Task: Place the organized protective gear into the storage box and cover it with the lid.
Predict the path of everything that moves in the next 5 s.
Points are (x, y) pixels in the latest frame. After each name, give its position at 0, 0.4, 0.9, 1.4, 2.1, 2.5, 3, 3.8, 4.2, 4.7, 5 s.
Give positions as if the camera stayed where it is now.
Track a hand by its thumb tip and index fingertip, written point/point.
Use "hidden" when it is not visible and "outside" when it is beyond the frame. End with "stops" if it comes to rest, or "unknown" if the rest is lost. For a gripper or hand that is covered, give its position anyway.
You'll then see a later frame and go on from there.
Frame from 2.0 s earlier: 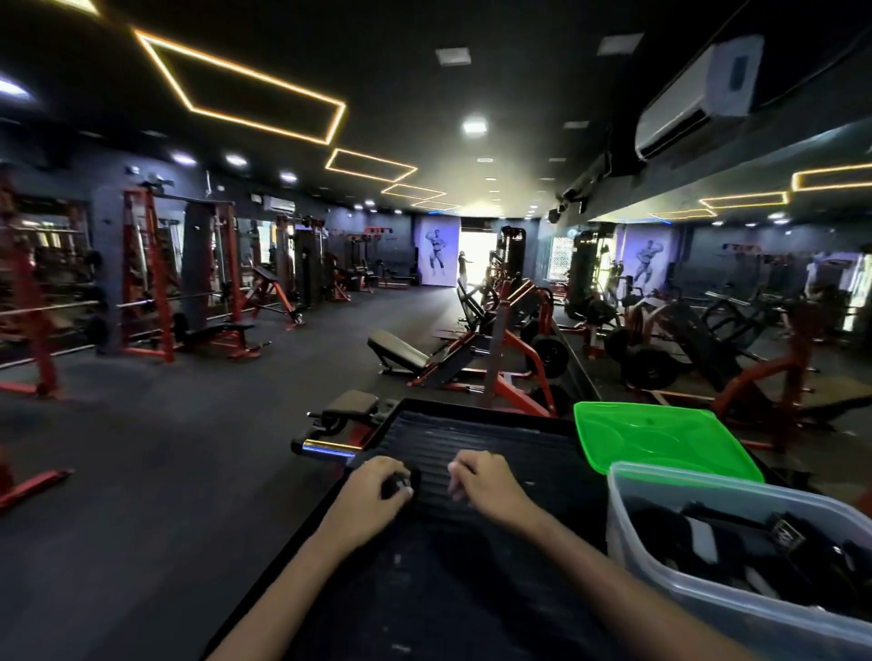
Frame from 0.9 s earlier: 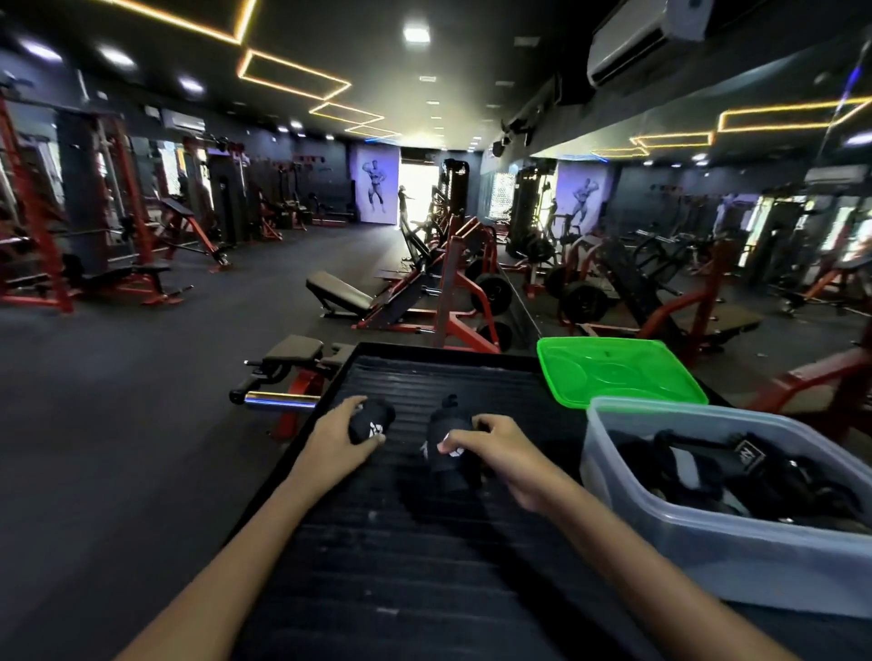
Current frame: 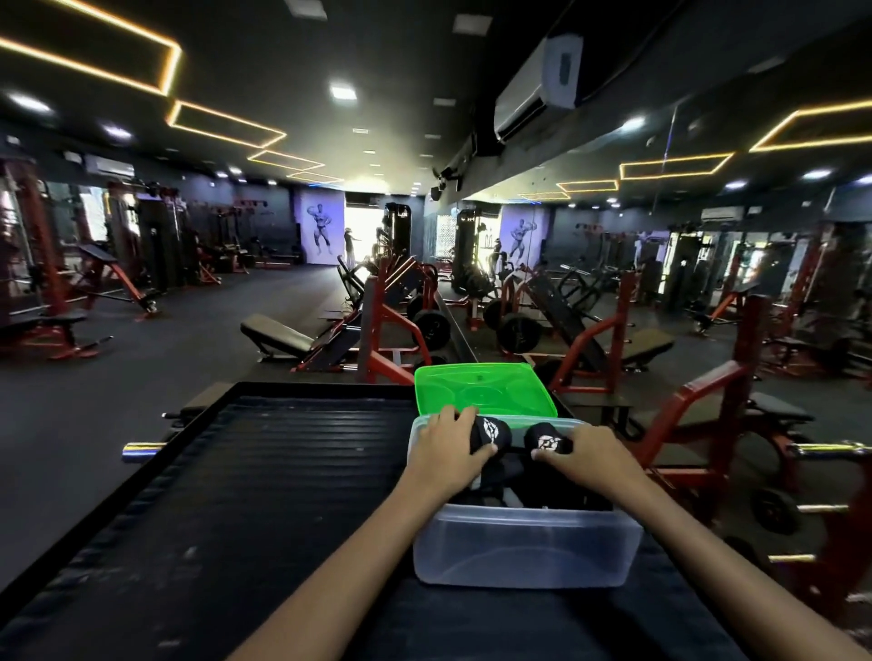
rolled black wrap with white logo: (489, 435) (491, 438) (492, 438) (499, 442) (520, 473) (519, 475) (524, 470) (432, 428) (430, 434) (435, 440) (447, 441)
rolled black wrap with white logo: (546, 442) (556, 443) (601, 456) (606, 486) (550, 440) (551, 454) (539, 448) stops
left hand: (493, 441)/(472, 406) (489, 446)/(488, 406) (490, 446)/(488, 406) (500, 452)/(495, 411) (527, 490)/(519, 459) (523, 502)/(520, 458) (505, 480)/(512, 447) (420, 463)/(431, 449) (434, 469)/(440, 458) (416, 474)/(432, 417) (419, 478)/(433, 479)
right hand: (531, 450)/(552, 443) (563, 464)/(561, 443) (618, 478)/(596, 434) (600, 481)/(568, 456) (551, 452)/(551, 421) (560, 471)/(562, 452) (525, 500)/(508, 464) (428, 436)/(441, 442) (437, 475)/(448, 436) (434, 468)/(447, 442) (476, 480)/(464, 479)

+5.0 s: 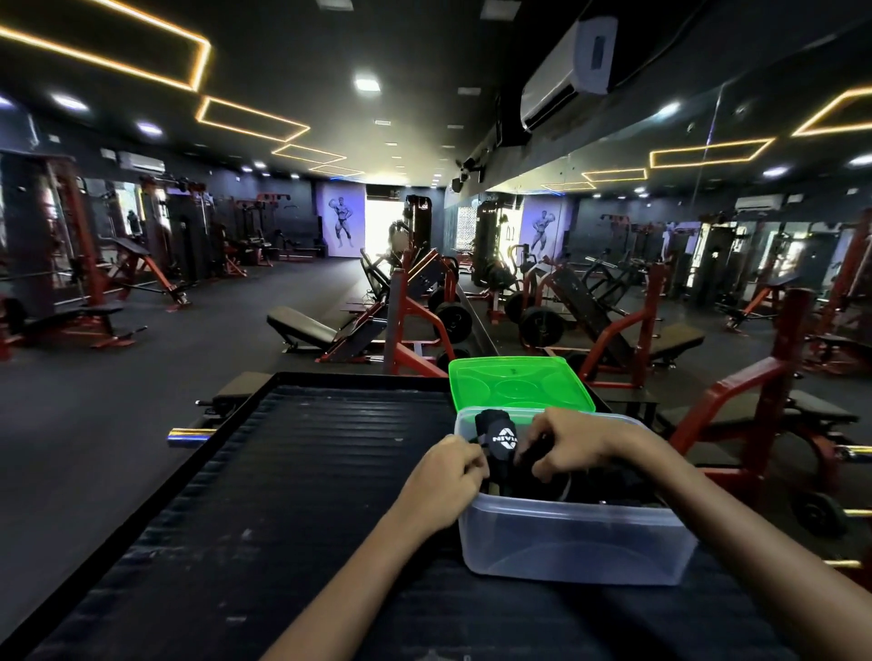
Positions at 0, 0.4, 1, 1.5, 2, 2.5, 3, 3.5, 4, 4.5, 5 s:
rolled black wrap with white logo: (496, 435) (490, 438) (481, 444) (477, 457) (481, 457) (476, 453) (481, 450) (487, 447) hidden hidden hidden
rolled black wrap with white logo: (606, 444) (606, 444) (606, 444) (595, 447) (583, 449) (574, 451) (583, 453) (589, 454) (595, 455) stops
left hand: (469, 470)/(482, 471) (471, 475)/(468, 420) (495, 459)/(478, 418) (474, 462)/(467, 440) (471, 447)/(482, 415) (465, 453)/(489, 424) (501, 463)/(493, 431) (501, 445)/(493, 410) (540, 464)/(538, 427) (558, 453)/(535, 414) (553, 444)/(527, 419)
right hand: (527, 474)/(515, 473) (491, 468)/(484, 434) (469, 434)/(482, 444) (472, 448)/(480, 444) (506, 444)/(505, 433) (560, 484)/(563, 451) (530, 468)/(532, 450) (553, 438)/(541, 424) (607, 465)/(608, 445) (580, 434)/(581, 399) (567, 430)/(561, 416)

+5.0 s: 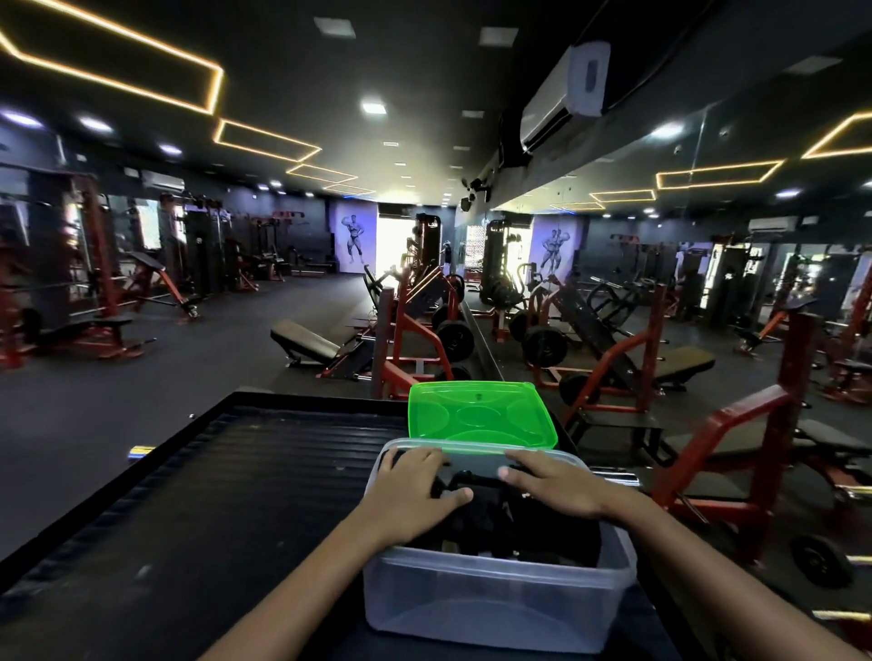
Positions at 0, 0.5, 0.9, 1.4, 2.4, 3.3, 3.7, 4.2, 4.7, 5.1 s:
green plastic lid: (480, 416) (478, 415) (478, 421) (464, 408) (495, 470) (494, 490) (499, 488) (496, 487) (496, 496) (498, 499)
left hand: (471, 484)/(454, 454) (429, 408)/(421, 405) (416, 431)/(412, 429) (397, 415)/(398, 409) (379, 454)/(385, 433) (375, 472)/(391, 462) (387, 461)/(388, 454) (391, 450)/(381, 441) (438, 465)/(441, 437) (481, 456)/(450, 425)
right hand: (485, 469)/(497, 450) (506, 411)/(517, 418) (525, 429)/(541, 418) (532, 423)/(533, 427) (592, 478)/(577, 454) (609, 524)/(604, 488) (609, 504)/(599, 503) (612, 494)/(625, 502) (509, 444)/(519, 416) (520, 448)/(542, 432)

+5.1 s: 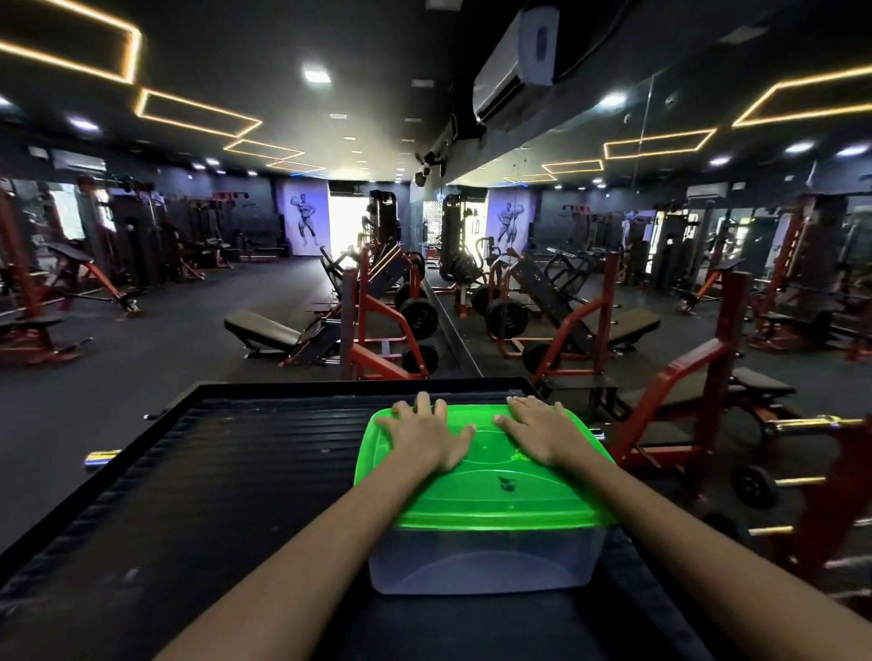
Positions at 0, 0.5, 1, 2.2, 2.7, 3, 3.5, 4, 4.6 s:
left hand: (469, 423)/(435, 398) (480, 422)/(445, 395) (394, 403)/(380, 414) (469, 395)/(443, 398) (476, 400)/(450, 395) (476, 419)/(452, 394) (480, 400)/(459, 377) (478, 407)/(456, 394) (489, 432)/(463, 411)
right hand: (504, 413)/(522, 396) (539, 402)/(551, 408) (541, 400)/(553, 406) (492, 435)/(510, 412) (483, 426)/(504, 403) (481, 441)/(496, 407) (482, 438)/(496, 405) (506, 444)/(508, 425) (501, 436)/(514, 412)

